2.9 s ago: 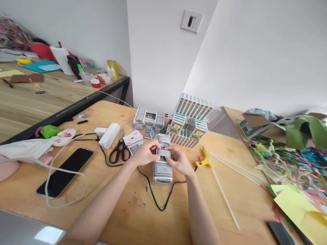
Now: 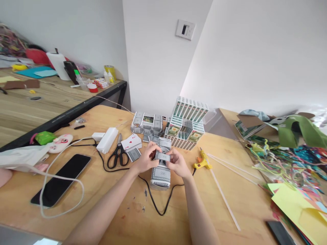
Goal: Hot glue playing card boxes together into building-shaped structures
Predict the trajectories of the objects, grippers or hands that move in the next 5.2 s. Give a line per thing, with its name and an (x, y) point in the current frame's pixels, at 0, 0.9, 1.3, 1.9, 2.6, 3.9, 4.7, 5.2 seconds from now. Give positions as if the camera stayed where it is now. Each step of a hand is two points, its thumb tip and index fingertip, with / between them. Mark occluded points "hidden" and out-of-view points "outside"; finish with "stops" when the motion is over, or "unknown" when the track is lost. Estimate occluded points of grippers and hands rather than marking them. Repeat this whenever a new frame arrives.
long gray playing-card structure with curved roofs: (162, 164) (162, 164) (162, 164) (161, 164) (160, 164) (161, 163) (164, 154) (164, 159)
left hand: (158, 162)/(160, 155) (158, 159)/(159, 155) (158, 161)/(161, 154) (157, 161)/(159, 154) (157, 160)/(159, 154) (158, 160)/(160, 152) (161, 166)/(153, 143) (160, 165)/(153, 141)
right hand: (165, 163)/(168, 158) (164, 163)/(168, 157) (168, 162)/(167, 155) (165, 161)/(165, 155) (165, 163)/(169, 156) (167, 163)/(169, 153) (171, 163)/(176, 137) (169, 161)/(169, 147)

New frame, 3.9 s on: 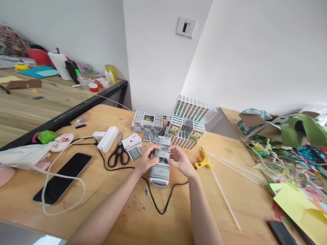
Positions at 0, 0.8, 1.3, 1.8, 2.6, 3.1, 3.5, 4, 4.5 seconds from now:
long gray playing-card structure with curved roofs: (161, 162) (164, 152) (164, 158) (166, 163) stops
left hand: (158, 159)/(160, 151) (162, 165)/(153, 142) (161, 163)/(153, 140) (162, 159)/(164, 151) (163, 159)/(163, 155) (163, 159)/(164, 154) (163, 145)/(169, 140) (164, 144)/(167, 145) (160, 155)/(163, 149)
right hand: (167, 162)/(170, 152) (171, 162)/(176, 136) (169, 160)/(169, 146) (169, 159)/(167, 151) (171, 159)/(166, 154) (170, 160)/(167, 154) (169, 159)/(166, 154) (167, 158)/(162, 153) (168, 157)/(166, 153)

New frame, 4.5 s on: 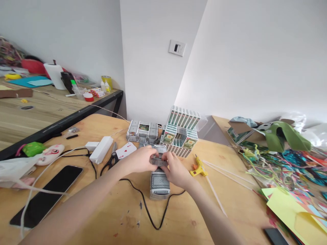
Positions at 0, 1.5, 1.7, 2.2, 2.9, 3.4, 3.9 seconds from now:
left hand: (156, 164)/(159, 158) (157, 169)/(160, 160) (154, 174)/(155, 161) (155, 192)/(159, 175) (154, 194)/(159, 179) (157, 193)/(162, 177) (157, 191)/(161, 177)
right hand: (164, 167)/(162, 162) (168, 168)/(167, 159) (173, 169)/(173, 160) (164, 193)/(163, 173) (164, 197)/(161, 178) (165, 194)/(162, 176) (165, 194)/(163, 178)

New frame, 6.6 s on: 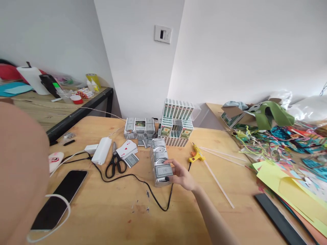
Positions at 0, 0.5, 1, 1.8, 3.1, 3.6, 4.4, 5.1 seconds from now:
long gray playing-card structure with curved roofs: (161, 163) (161, 163) (159, 163) (159, 162) (156, 157) (159, 157) (155, 155) (154, 155)
right hand: (168, 180)/(166, 166) (167, 180)/(165, 166) (165, 181)/(163, 163) (163, 183)/(165, 156) (166, 174)/(171, 155) (167, 171)/(178, 155) (161, 170)/(158, 165) (158, 171)/(155, 168)

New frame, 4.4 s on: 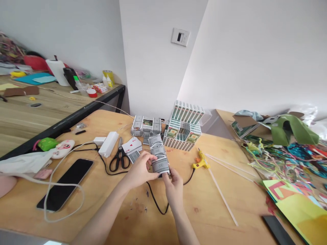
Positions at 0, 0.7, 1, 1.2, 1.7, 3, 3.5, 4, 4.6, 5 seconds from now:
left hand: (158, 174)/(158, 161) (156, 174)/(157, 160) (155, 173)/(156, 160) (154, 175)/(155, 162) (153, 175)/(153, 165) (158, 172)/(158, 162) (160, 172)/(160, 165) (162, 174)/(159, 165) (161, 172)/(160, 167) (163, 172)/(161, 168)
right hand: (163, 171)/(161, 166) (161, 171)/(158, 168) (161, 172)/(157, 166) (160, 173)/(156, 167) (159, 173)/(155, 165) (164, 172)/(161, 164) (164, 172)/(160, 164) (165, 173)/(162, 165) (166, 174)/(162, 165) (167, 175)/(166, 159)

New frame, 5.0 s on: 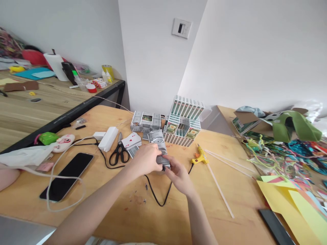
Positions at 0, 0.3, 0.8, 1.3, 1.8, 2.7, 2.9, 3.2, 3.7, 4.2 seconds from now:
left hand: (161, 166)/(159, 163) (162, 166)/(163, 159) (162, 167)/(162, 155) (162, 165)/(162, 156) (162, 164)/(163, 159) (161, 166)/(162, 157) (163, 165)/(161, 160) (163, 164)/(160, 161) (164, 165)/(160, 161) (165, 165)/(163, 160)
right hand: (165, 169)/(164, 154) (167, 167)/(164, 155) (168, 167)/(164, 156) (167, 167)/(164, 156) (166, 165)/(165, 157) (169, 165)/(168, 155) stops

